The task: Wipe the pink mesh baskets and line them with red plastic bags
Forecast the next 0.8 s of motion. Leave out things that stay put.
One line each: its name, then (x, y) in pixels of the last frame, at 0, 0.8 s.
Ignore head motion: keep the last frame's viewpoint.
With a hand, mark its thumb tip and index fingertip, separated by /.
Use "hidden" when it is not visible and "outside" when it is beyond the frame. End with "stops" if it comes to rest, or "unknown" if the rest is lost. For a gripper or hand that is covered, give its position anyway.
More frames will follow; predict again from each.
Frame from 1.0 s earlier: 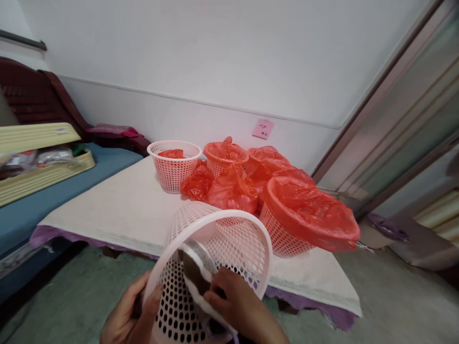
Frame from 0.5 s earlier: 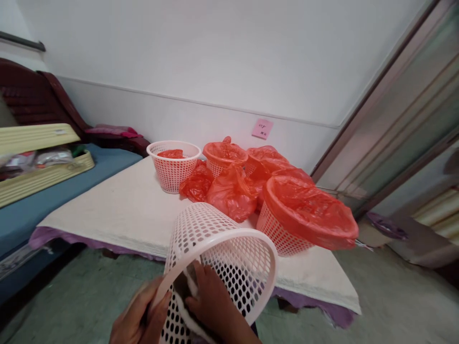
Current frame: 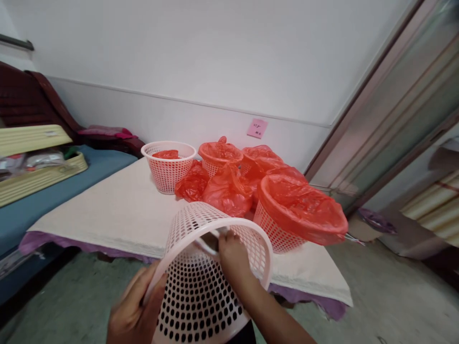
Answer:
pink mesh basket: (207, 269) (182, 249)
brown and white striped cloth: (210, 242) (273, 273)
left hand: (162, 279)/(165, 263) (135, 257)/(131, 254)
right hand: (227, 250)/(221, 239) (284, 275)/(283, 259)

